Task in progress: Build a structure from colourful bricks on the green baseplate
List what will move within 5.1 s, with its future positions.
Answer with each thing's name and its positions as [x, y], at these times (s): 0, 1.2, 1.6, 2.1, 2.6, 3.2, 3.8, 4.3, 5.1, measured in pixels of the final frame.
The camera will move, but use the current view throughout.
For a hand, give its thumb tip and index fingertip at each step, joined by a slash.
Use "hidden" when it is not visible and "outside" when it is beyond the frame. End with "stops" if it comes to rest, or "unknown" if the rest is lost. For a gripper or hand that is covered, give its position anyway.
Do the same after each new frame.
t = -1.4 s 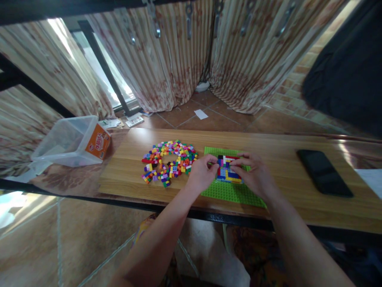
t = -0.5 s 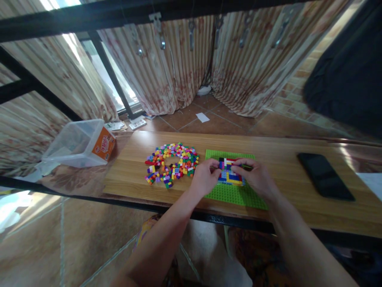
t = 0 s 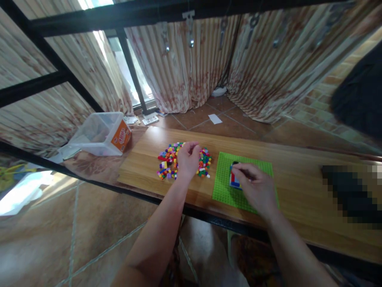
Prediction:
left hand: [199, 147]/[200, 145] [219, 164]/[223, 163] [221, 166]/[226, 166] [223, 167]/[227, 168] [223, 168]/[227, 169] [228, 172]/[232, 171] [221, 169]/[224, 167] [200, 159]/[203, 155] [192, 159]/[197, 155]
right hand: [235, 170]/[232, 169] [251, 174]/[248, 172] [249, 175]/[245, 166] [250, 175]/[244, 165] [252, 172]/[254, 168] [247, 173]/[250, 170] [252, 170]/[253, 168] [257, 167]/[256, 166] [258, 167]/[256, 167]

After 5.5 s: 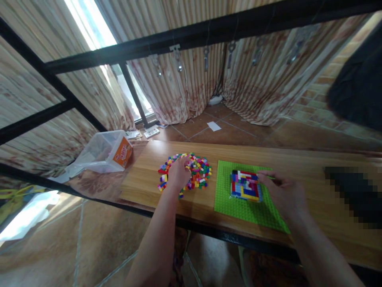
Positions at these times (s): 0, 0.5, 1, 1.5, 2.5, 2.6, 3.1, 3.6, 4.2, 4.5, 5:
left hand: [185, 170]/[191, 161] [186, 168]/[187, 162] [187, 169]/[190, 168] [192, 167]/[195, 160] [194, 166]/[197, 163] [194, 167]/[198, 162] [193, 166]/[196, 157] [191, 168]/[191, 159] [191, 167]/[192, 163] [193, 164]/[196, 164] [201, 165]/[202, 165]
right hand: [259, 175]/[257, 175] [256, 174]/[254, 175] [257, 173]/[253, 174] [255, 173]/[252, 175] [251, 173]/[249, 175] [250, 173]/[246, 175] [244, 173]/[240, 174] [243, 174]/[239, 176] [241, 176]/[237, 178] [241, 177]/[236, 178] [236, 176]/[232, 177]

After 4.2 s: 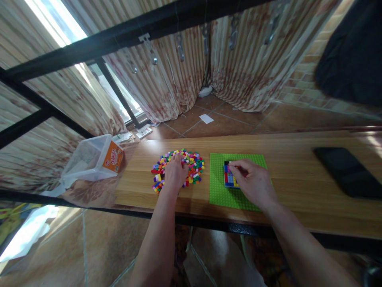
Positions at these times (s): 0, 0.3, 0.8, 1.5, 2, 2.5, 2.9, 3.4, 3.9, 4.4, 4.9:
small purple brick: hidden [187, 160] [186, 160] [217, 168] [173, 155] [189, 166] [210, 169] [224, 168] stops
left hand: [183, 164]/[185, 159] [186, 161]/[188, 160] [193, 161]/[194, 160] [220, 169]/[218, 168] [177, 157]/[177, 155] [191, 166]/[190, 163] [213, 173]/[212, 165] [222, 173]/[226, 168] [227, 175]/[229, 170] [228, 176]/[229, 172] [199, 176]/[203, 173]
right hand: [231, 167]/[228, 169] [232, 168]/[228, 170] [226, 168]/[224, 169] [217, 167]/[218, 169] [194, 173]/[193, 175] [195, 170]/[192, 164] [213, 170]/[210, 170] [248, 171]/[246, 173] [243, 171]/[244, 172] [242, 171]/[243, 170] [249, 166]/[250, 164]

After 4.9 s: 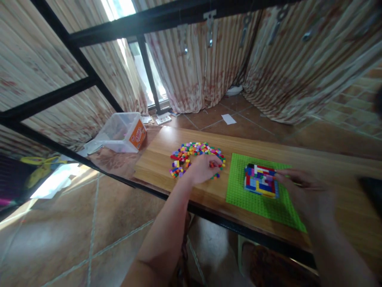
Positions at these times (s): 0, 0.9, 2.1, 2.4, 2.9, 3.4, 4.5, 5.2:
small pale brick: hidden [205, 162] [248, 172] [250, 174] [249, 175] hidden hidden hidden
left hand: [218, 171]/[223, 169] [208, 166]/[210, 165] [249, 175]/[247, 171] [251, 180]/[247, 170] [251, 180]/[248, 171] [251, 181]/[248, 172] [212, 165]/[213, 166] [254, 173]/[249, 168]
right hand: [277, 174]/[277, 173] [285, 171]/[282, 170] [280, 184]/[276, 182] [275, 182]/[274, 179] [273, 181]/[277, 177] [272, 182]/[275, 177] [283, 177]/[285, 176] [274, 176]/[273, 171]

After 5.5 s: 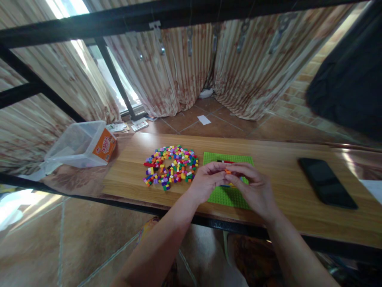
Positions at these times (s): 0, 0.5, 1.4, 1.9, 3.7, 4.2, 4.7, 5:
small orange brick: [227, 171] [235, 173] stops
left hand: [230, 175]/[227, 169] [222, 174]/[225, 175] [232, 177]/[233, 179] [233, 177]/[232, 182] [194, 180]/[192, 176] [146, 166]/[146, 160] [149, 169]/[149, 169] [154, 165]/[153, 166]
right hand: [227, 176]/[225, 170] [236, 176]/[232, 165] [237, 172]/[238, 165] unknown

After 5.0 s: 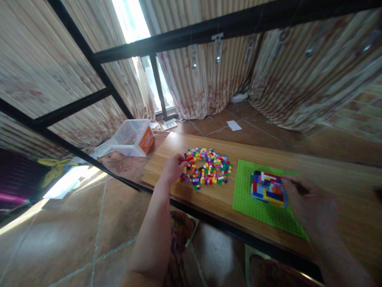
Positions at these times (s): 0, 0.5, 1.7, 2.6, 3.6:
long red brick: [187, 160] [243, 178] [218, 165] [256, 181] [261, 181]
left hand: [187, 163]/[186, 164] [239, 179]/[241, 180] [214, 166]/[214, 165] [251, 182]/[255, 182] [255, 179]/[257, 182]
right hand: [285, 181]/[281, 180] [251, 181]/[247, 179] [231, 169]/[227, 165] [287, 187]/[281, 186] unknown

